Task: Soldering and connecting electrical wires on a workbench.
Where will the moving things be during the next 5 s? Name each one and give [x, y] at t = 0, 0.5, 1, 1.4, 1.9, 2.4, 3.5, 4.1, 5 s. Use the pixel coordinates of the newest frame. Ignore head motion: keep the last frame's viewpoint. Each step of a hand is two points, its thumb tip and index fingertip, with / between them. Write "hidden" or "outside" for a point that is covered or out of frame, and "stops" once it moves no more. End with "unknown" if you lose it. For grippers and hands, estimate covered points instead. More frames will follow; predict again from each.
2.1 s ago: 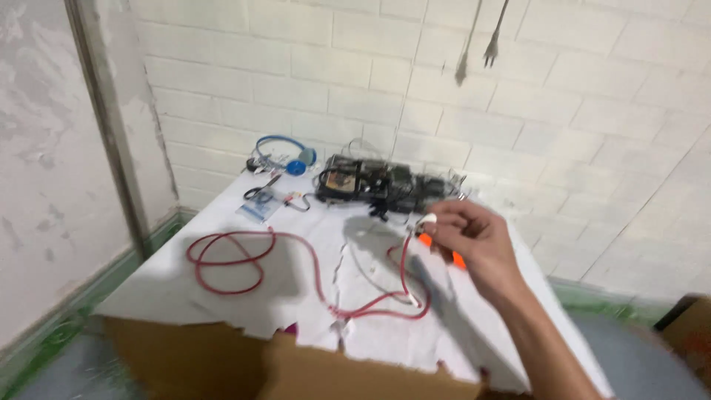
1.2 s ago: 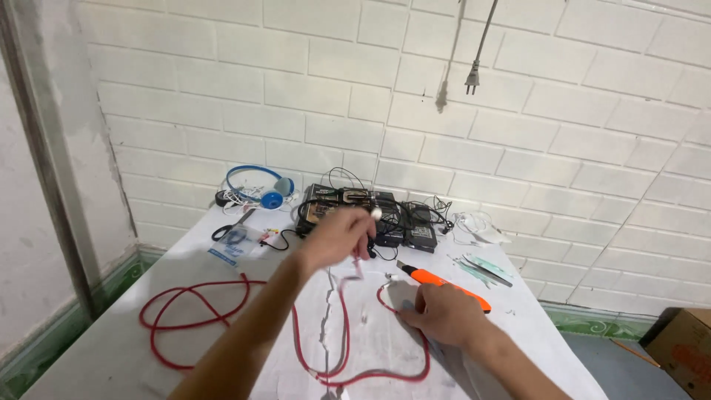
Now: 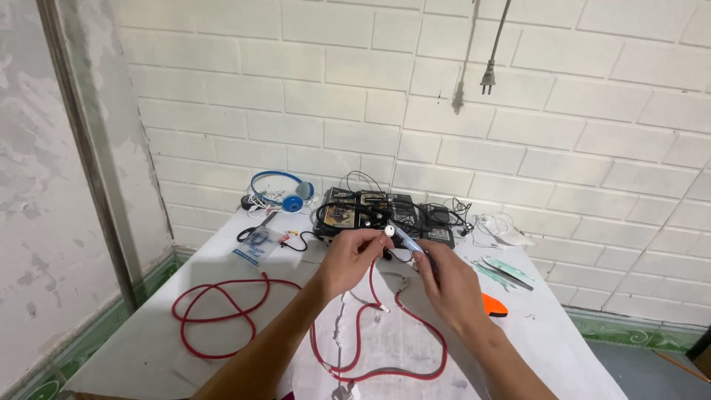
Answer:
left hand: [383, 237]/[393, 249] [383, 235]/[390, 246] [385, 238]/[385, 233] [377, 232]/[382, 229] [379, 236]/[386, 234] stops

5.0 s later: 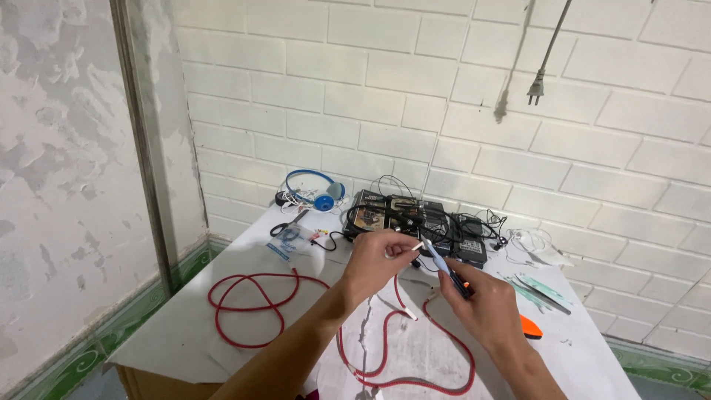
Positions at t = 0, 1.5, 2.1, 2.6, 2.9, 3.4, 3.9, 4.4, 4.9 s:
light blue pen-shaped soldering tool: [442, 264] [446, 269] [448, 265] [451, 260] [458, 261] [445, 274] [454, 267] [448, 266] [449, 265]
left hand: [417, 253]/[421, 246] [413, 251]/[405, 242] [410, 243]/[414, 238] [414, 244]/[418, 240] [414, 248]/[421, 245] [414, 257]/[418, 255] [412, 252]/[415, 257] [406, 240]/[408, 258] [414, 251]/[419, 248]
right hand: [443, 279]/[442, 265] [448, 279]/[449, 264] [447, 277]/[448, 265] [448, 274]/[451, 261] [452, 273]/[455, 259] [445, 281]/[447, 266] [450, 278]/[453, 264] [450, 274]/[452, 259] [452, 272]/[452, 255]

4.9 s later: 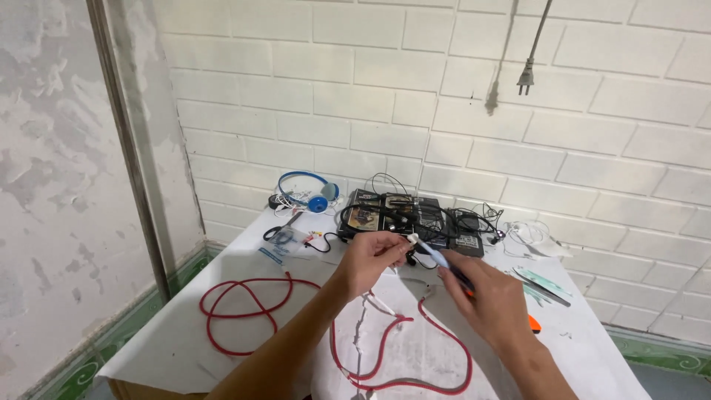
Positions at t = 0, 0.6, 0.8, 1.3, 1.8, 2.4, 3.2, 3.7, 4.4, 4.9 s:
light blue pen-shaped soldering tool: [442, 261] [452, 249] [440, 264] [438, 261] [442, 257] [431, 263] [439, 260] [439, 266] [441, 265] [435, 269]
right hand: [446, 269]/[445, 251] [448, 265]/[450, 250] [442, 274]/[442, 254] [441, 270]/[439, 253] [441, 268]/[445, 253] [430, 274]/[432, 261] [436, 272]/[441, 259] [436, 273]/[439, 262] [437, 273]/[441, 264] [433, 277]/[435, 268]

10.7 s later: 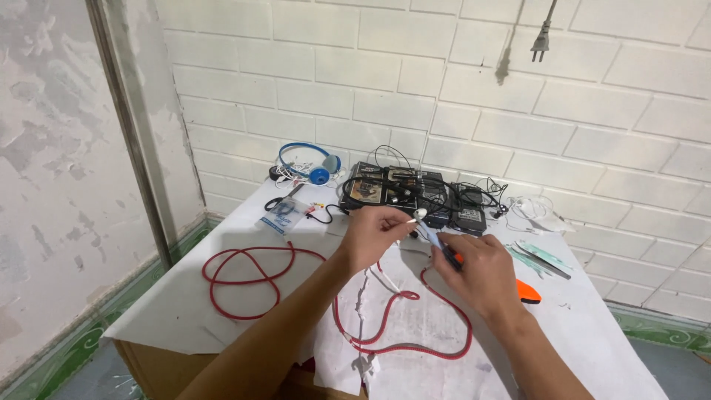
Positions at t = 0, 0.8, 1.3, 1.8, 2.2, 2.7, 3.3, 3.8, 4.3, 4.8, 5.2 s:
white earbud with red cable: [420, 213] [428, 211] [430, 208] [428, 220] [425, 225] [430, 220] [419, 221] [400, 244] [401, 243] [398, 245] [403, 236]
light blue pen-shaped soldering tool: [438, 242] [433, 240] [432, 243] [433, 241] [434, 244] [439, 240] [429, 243] [486, 217] [466, 227] [454, 238] [459, 238]
left hand: [410, 226]/[414, 220] [410, 223]/[418, 221] [412, 225]/[421, 227] [405, 219]/[412, 221] [410, 230]/[413, 229] [408, 228]/[413, 226] [398, 217]/[404, 228] [384, 245]/[384, 239] [393, 233]/[398, 217] [393, 253]/[394, 251] [394, 241]/[395, 241]
right hand: [434, 250]/[438, 238] [430, 250]/[434, 239] [433, 248]/[434, 238] [435, 248]/[434, 243] [432, 252]/[437, 243] [435, 250]/[440, 241] [427, 249]/[432, 241] [497, 233]/[497, 226] [462, 253]/[474, 228] [456, 247]/[458, 232] [458, 247]/[463, 234]

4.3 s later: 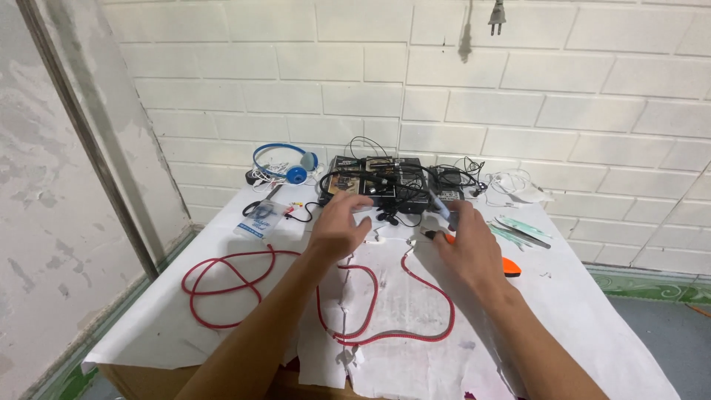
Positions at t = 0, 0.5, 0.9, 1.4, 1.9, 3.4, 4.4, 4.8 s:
white earbud with red cable: [378, 232] [376, 235] [379, 225] [381, 226] [369, 193] [378, 202] [387, 209] [387, 202]
light blue pen-shaped soldering tool: [442, 209] [432, 221] [437, 220] [432, 252] [430, 279] stops
orange utility knife: [507, 266] [507, 266] [507, 266] [507, 266] [507, 266] [507, 266] [439, 236] [431, 200]
left hand: [368, 224]/[373, 207] [373, 243]/[374, 241] [371, 231]/[373, 230] [373, 226]/[374, 225] [363, 202]/[364, 196] [370, 202]/[373, 197] [382, 216]/[383, 207] [386, 212]/[384, 203]
right hand: [439, 235]/[449, 209] [431, 229]/[433, 215] [434, 229]/[438, 216] [421, 259]/[429, 234] [527, 241]/[524, 233] [432, 198]/[431, 185] [450, 250]/[470, 232] [447, 219]/[457, 215]

